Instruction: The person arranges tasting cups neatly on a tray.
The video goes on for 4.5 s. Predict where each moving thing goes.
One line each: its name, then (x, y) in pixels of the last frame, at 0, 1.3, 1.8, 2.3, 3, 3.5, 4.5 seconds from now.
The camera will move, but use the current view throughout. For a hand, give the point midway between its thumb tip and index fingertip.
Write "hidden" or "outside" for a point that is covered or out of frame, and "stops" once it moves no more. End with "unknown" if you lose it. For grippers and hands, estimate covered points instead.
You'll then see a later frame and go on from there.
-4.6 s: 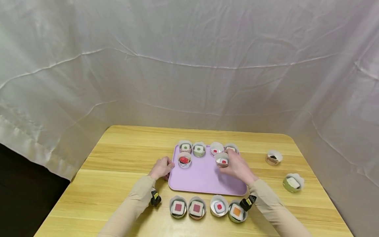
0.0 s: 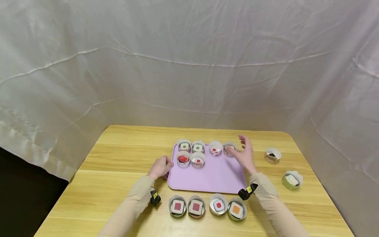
tasting cup with black-and-white rice ball: (272, 155) (272, 155) (272, 155) (272, 155) (272, 155) (272, 156) (260, 154)

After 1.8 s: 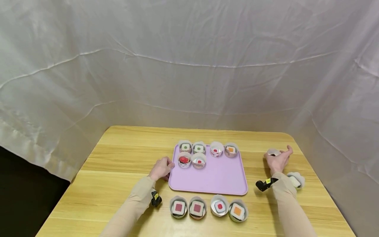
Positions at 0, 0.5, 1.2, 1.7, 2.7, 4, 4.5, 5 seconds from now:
tasting cup with black-and-white rice ball: (273, 157) (274, 156) (274, 156) (273, 157) (261, 155) (244, 149) (240, 149) (234, 150)
right hand: (279, 151) (278, 155) (278, 154) (276, 155) (265, 152) (247, 145) (242, 144) (236, 145)

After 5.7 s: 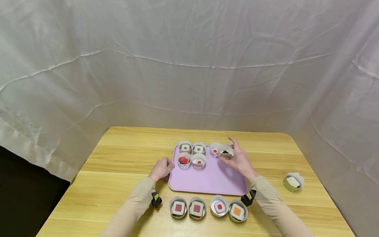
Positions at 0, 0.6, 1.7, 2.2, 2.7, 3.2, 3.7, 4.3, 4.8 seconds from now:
tasting cup with black-and-white rice ball: (226, 153) (221, 155) (216, 162) stops
right hand: (226, 149) (221, 152) (219, 156) (219, 156) (221, 157) (225, 158) (232, 159) (247, 157) (263, 157)

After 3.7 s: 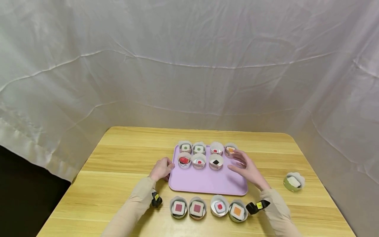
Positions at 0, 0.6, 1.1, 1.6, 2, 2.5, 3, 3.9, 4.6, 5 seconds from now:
right hand: (232, 159) (247, 157) (263, 157) (278, 159) (288, 162) (295, 166) (295, 167) (291, 174) stops

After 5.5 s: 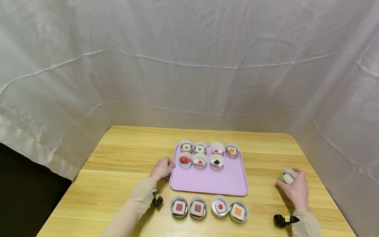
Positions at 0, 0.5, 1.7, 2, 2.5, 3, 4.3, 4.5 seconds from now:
green tasting cup with white piece: (288, 178) (280, 175) (258, 167) (253, 166) (246, 164) (241, 160) (235, 161) (234, 161)
right hand: (288, 175) (279, 172) (256, 165) (252, 163) (244, 161) (239, 159) (233, 158) (233, 158)

